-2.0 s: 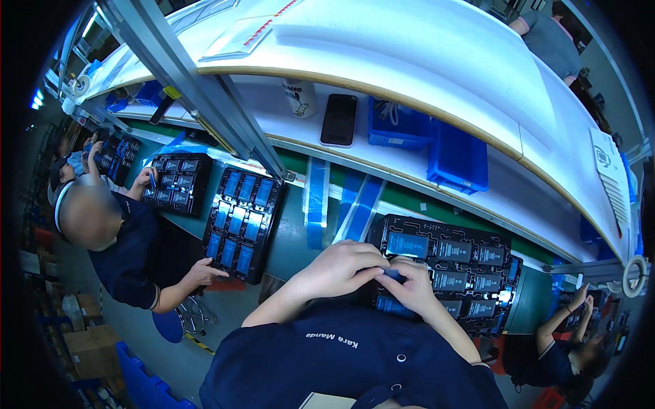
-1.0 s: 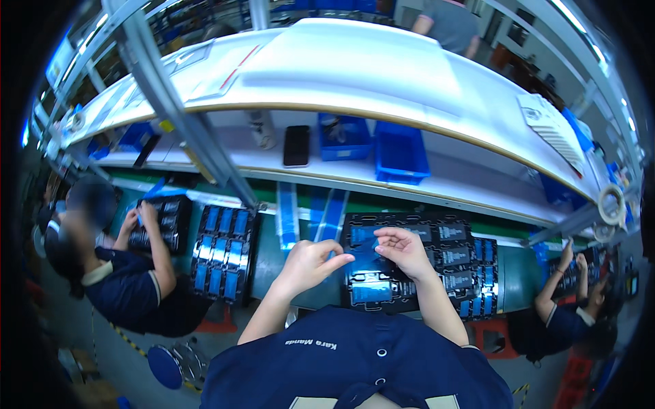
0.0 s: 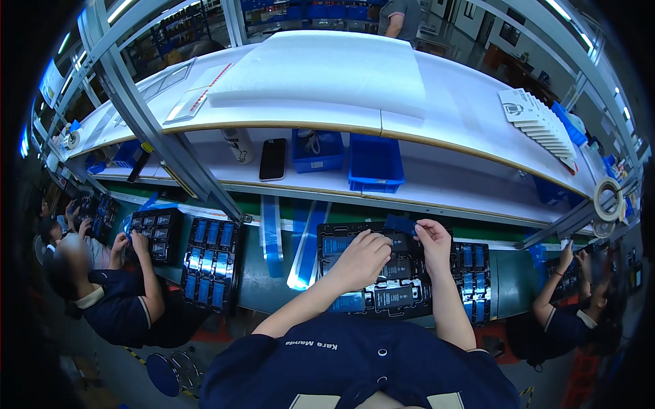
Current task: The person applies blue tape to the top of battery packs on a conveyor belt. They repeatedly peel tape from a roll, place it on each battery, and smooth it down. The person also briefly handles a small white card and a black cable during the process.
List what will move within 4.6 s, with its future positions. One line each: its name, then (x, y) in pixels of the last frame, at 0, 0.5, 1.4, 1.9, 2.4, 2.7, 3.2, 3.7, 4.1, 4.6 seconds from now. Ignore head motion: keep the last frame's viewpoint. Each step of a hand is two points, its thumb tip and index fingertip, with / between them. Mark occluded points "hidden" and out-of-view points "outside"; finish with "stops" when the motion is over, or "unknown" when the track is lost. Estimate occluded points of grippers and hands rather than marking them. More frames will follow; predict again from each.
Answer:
blue film piece: (400, 224) (400, 235) (388, 245) stops
left hand: (388, 260)/(385, 255) (376, 260)/(374, 257) (370, 265)/(370, 261) (370, 265)/(370, 261) (371, 264)/(370, 260) (363, 269)/(365, 262) (353, 291)/(369, 291) (368, 283)/(370, 260) (370, 284)/(374, 268) (374, 289)/(382, 273)
right hand: (417, 227)/(417, 221) (414, 233)/(417, 226) (402, 241)/(405, 232) (401, 242)/(404, 234) (397, 245)/(403, 229) (383, 282)/(385, 268) (379, 291)/(379, 263) (373, 290)/(375, 264) (381, 287)/(382, 269) (383, 293)/(383, 282)

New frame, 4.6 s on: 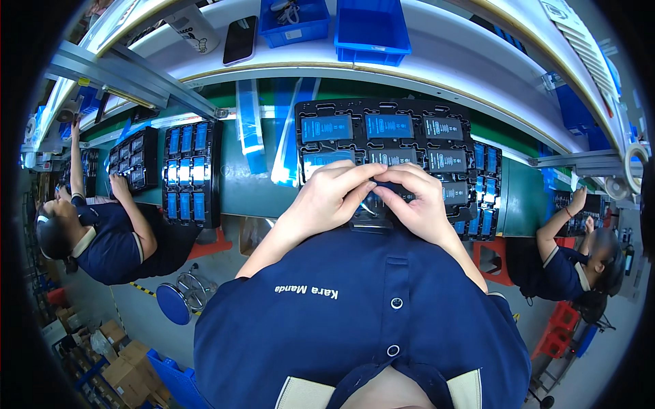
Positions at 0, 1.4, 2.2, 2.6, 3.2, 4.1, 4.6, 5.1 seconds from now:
blue film piece: (370, 196) (355, 162) (386, 154) (400, 156) (390, 160) stops
clear backing strip: (370, 212) (259, 241) hidden hidden hidden hidden hidden hidden
left hand: (369, 187)/(379, 166) (251, 248)/(252, 253) (222, 231)/(223, 232) (368, 191)/(354, 150) (378, 190)/(358, 151) (377, 194)/(373, 164) (330, 157)/(322, 142) (287, 174)/(284, 153)
right hand: (380, 192)/(381, 178) (388, 151)/(389, 140) (422, 151)/(422, 137) (422, 155)/(427, 141) (411, 161)/(414, 154) (410, 161)/(413, 154) (419, 165)/(420, 139) (400, 178)/(401, 157)

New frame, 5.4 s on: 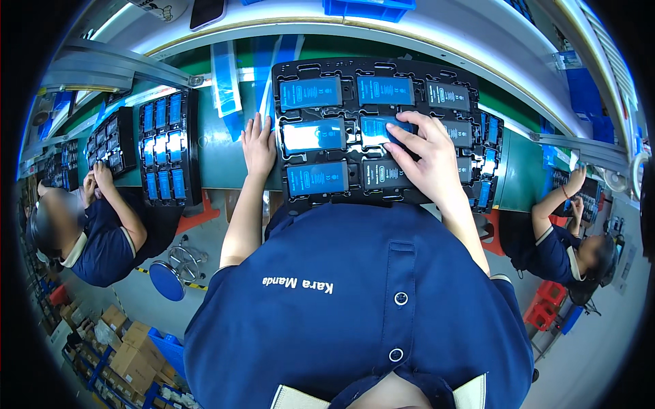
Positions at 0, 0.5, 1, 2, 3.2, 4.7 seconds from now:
blue film piece: hidden hidden (364, 151) (394, 149) (387, 171) (380, 175)
clear backing strip: (266, 97) (254, 104) (350, 104) (338, 87) (315, 111) (328, 121)
left hand: (272, 133)/(269, 117) (261, 111)/(247, 106) (344, 156)/(367, 147) (310, 138)/(325, 134) (281, 108)/(302, 112) (361, 158)/(362, 147)
right hand: (391, 149)/(394, 129) (387, 147)/(392, 127) (377, 160)/(380, 151) (420, 159)/(421, 147) (404, 171)/(406, 154) (379, 161)/(378, 143)

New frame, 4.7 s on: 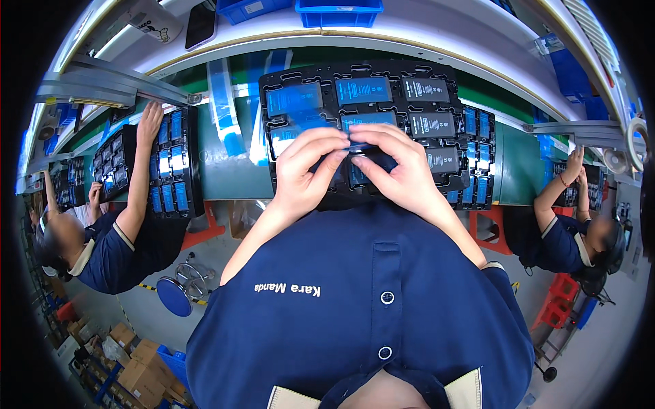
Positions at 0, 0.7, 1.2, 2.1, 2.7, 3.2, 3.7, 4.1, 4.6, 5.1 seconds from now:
blue film piece: (355, 148) (401, 129) (430, 118) (421, 95) (420, 95) (418, 93) (426, 89) stops
blue film piece: hidden hidden hidden hidden hidden hidden (349, 138) (350, 147) (378, 162) (433, 121)
clear backing strip: (312, 123) (324, 126) (310, 125) (303, 117) (305, 117) (306, 115) (363, 164) (356, 171) (353, 134) (315, 106)
left hand: (344, 154)/(343, 142) (339, 154)/(325, 162) (294, 146)/(302, 143) (299, 128)/(280, 111) (300, 127)/(285, 111) (304, 131)/(289, 113) (340, 152)/(335, 129) (341, 152)/(337, 140) (365, 175)/(345, 162) (310, 131)/(310, 126)
right hand: (360, 155)/(357, 136) (438, 107)/(435, 83) (449, 110)/(447, 97) (438, 95)/(444, 88) (436, 95)/(442, 88) (433, 97)/(439, 79) (366, 148)/(359, 124) (364, 152)/(358, 136) (403, 154)/(401, 142) (448, 120)/(452, 107)

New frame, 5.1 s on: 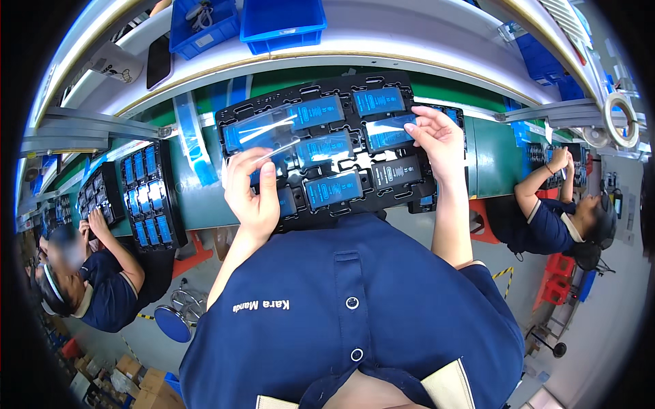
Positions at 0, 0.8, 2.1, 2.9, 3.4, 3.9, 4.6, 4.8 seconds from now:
blue film piece: (249, 133) (254, 132) (309, 189) (317, 180) (332, 167) (306, 150) (268, 200) (278, 192)
clear backing strip: (268, 138) (277, 141) (301, 203) (307, 200) (276, 238) (249, 246) (221, 253) (221, 253)
left hand: (266, 164)/(265, 159) (272, 163)/(268, 161) (293, 174)/(306, 158) (305, 166)/(300, 163) (274, 212)/(264, 225) (206, 231)/(216, 235) (214, 218)/(215, 212) (220, 243)/(223, 242)
right hand: (407, 127)/(411, 113) (403, 134)/(408, 122) (318, 166)/(309, 137) (319, 156)/(314, 150) (331, 138)/(326, 130) (325, 138)/(324, 130) (280, 194)/(277, 187) (292, 181)/(291, 173)

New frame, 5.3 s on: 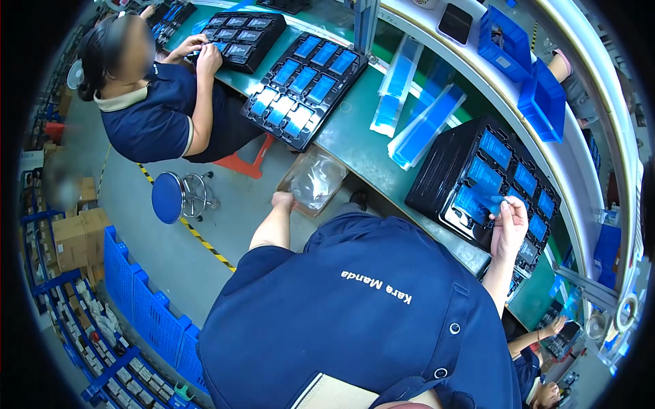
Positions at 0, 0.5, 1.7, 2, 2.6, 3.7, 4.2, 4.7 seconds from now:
blue film piece: (485, 200) (484, 207) (513, 246) (512, 249) (512, 247) (513, 246) (517, 247) (519, 248)
left hand: (290, 197)/(291, 198) (292, 186)/(292, 190) (490, 263)/(513, 223) (492, 264)/(510, 230) (492, 262)/(506, 234) (492, 262)/(507, 237) (493, 264)/(511, 240) (495, 263)/(511, 241)
right hand: (504, 204)/(506, 197) (505, 212)/(509, 205) (521, 252)/(524, 247) (519, 255)/(522, 251) (519, 253)/(522, 248) (521, 253)/(524, 248) (521, 253)/(527, 247) (529, 252)/(536, 243)

